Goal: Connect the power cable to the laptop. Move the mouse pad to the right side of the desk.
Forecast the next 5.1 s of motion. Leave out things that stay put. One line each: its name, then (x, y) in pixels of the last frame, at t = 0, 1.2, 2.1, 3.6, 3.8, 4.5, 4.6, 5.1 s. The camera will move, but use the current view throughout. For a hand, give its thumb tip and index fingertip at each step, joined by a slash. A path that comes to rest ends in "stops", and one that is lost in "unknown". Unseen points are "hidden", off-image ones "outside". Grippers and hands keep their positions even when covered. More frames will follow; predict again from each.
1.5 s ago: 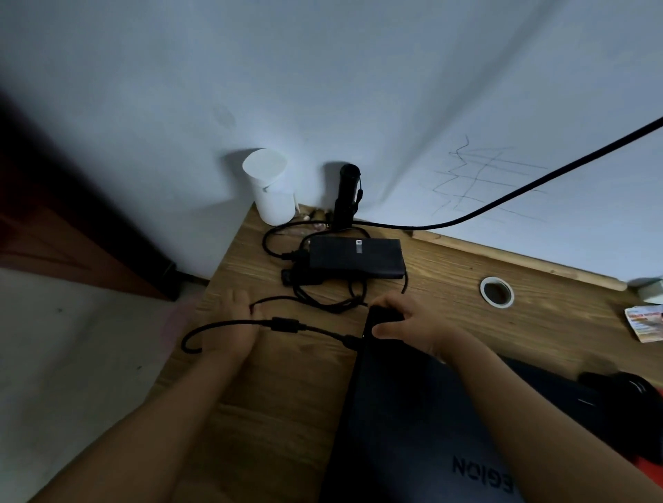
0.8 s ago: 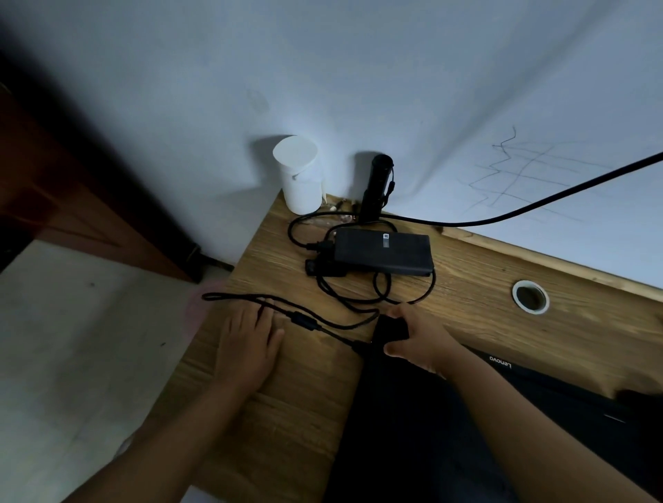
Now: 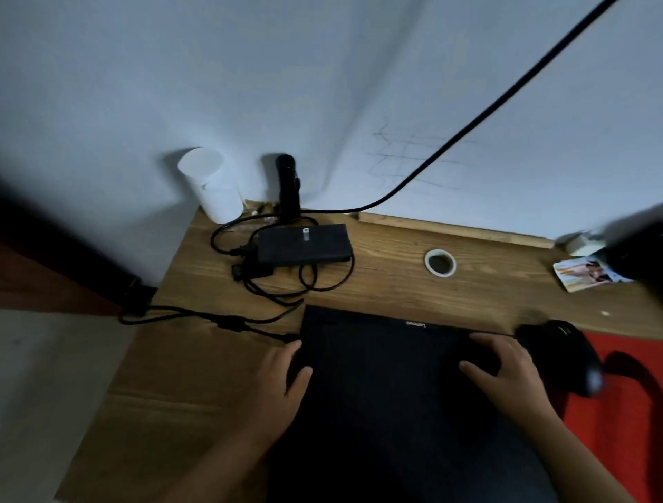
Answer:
black laptop: (409, 415) (401, 413) (397, 407) stops
black computer mouse: (570, 356) (570, 356) (610, 400) (642, 484) stops
red mouse pad: (616, 415) (616, 415) (616, 415) (615, 450) (616, 445) (624, 444) (635, 452) (641, 459)
left hand: (307, 362)/(300, 334) (323, 336)/(294, 308) (586, 418)/(570, 393) outside outside outside outside outside
right hand: (462, 368)/(470, 339) (490, 405)/(512, 365) (635, 426)/(661, 382) outside outside outside outside outside

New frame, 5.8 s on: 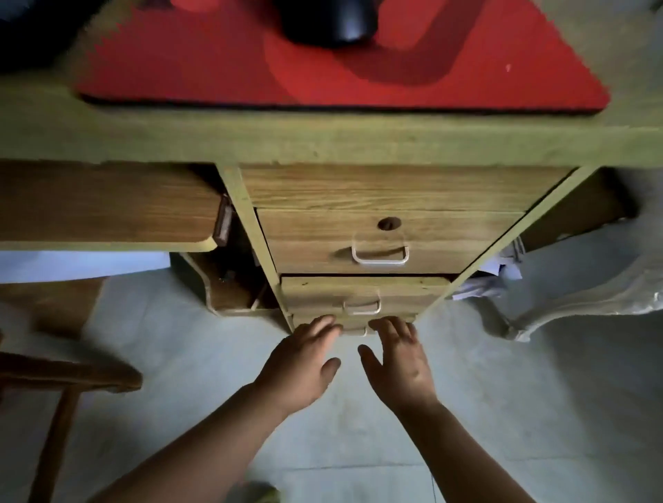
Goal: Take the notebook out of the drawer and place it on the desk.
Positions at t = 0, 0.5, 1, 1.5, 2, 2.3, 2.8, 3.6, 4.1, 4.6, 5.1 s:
wooden drawer with white handle: (363, 297) (362, 303) (369, 336) (375, 401) (376, 482) (374, 500) stops
black diary notebook: hidden hidden hidden (364, 375) (364, 375) (364, 375) (364, 375) (368, 375) (375, 382) (376, 391) (357, 406)
pen with translucent cap: hidden hidden hidden (367, 361) (367, 361) (367, 361) (381, 338) (420, 343) (426, 342) (437, 342) (428, 354)
left hand: (341, 353)/(344, 317) (350, 328)/(363, 302) (340, 341)/(339, 299) (347, 336)/(335, 332) (357, 419)/(348, 415) (342, 374)/(342, 353) (337, 372)/(336, 349) (354, 363)/(333, 318) (355, 338)/(319, 309) (358, 354)/(315, 307) (341, 388)/(295, 319)
right hand: (362, 343)/(369, 320) (363, 328)/(361, 309) (384, 346)/(389, 322) (404, 342)/(410, 333) (386, 402)/(400, 389) (365, 380)/(372, 363) (381, 371)/(382, 347) (415, 384)/(410, 366) (418, 382)/(413, 365) (434, 383)/(426, 366) (421, 406)/(419, 386)

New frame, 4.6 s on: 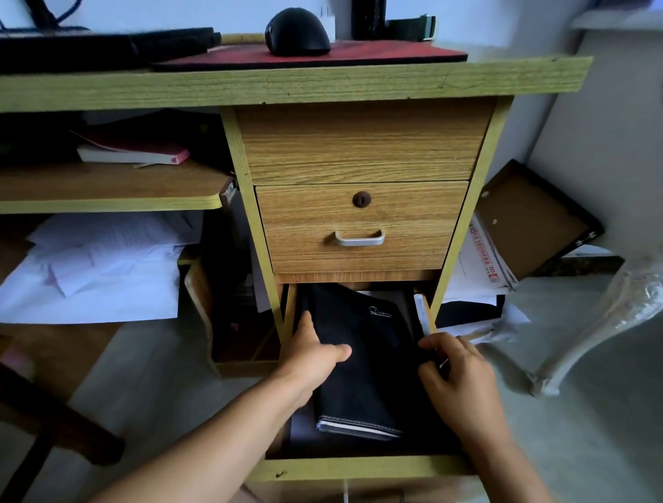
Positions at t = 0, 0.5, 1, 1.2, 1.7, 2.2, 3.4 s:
black diary notebook: (365, 361) (340, 353) (441, 149) hidden hidden outside outside
pen with translucent cap: (424, 318) (412, 319) (552, 128) hidden hidden outside outside
left hand: (350, 344)/(308, 306) (329, 359)/(287, 303) (326, 280)/(293, 193) unknown
right hand: (428, 367)/(417, 347) (413, 376)/(408, 354) (599, 248)/(559, 206) unknown

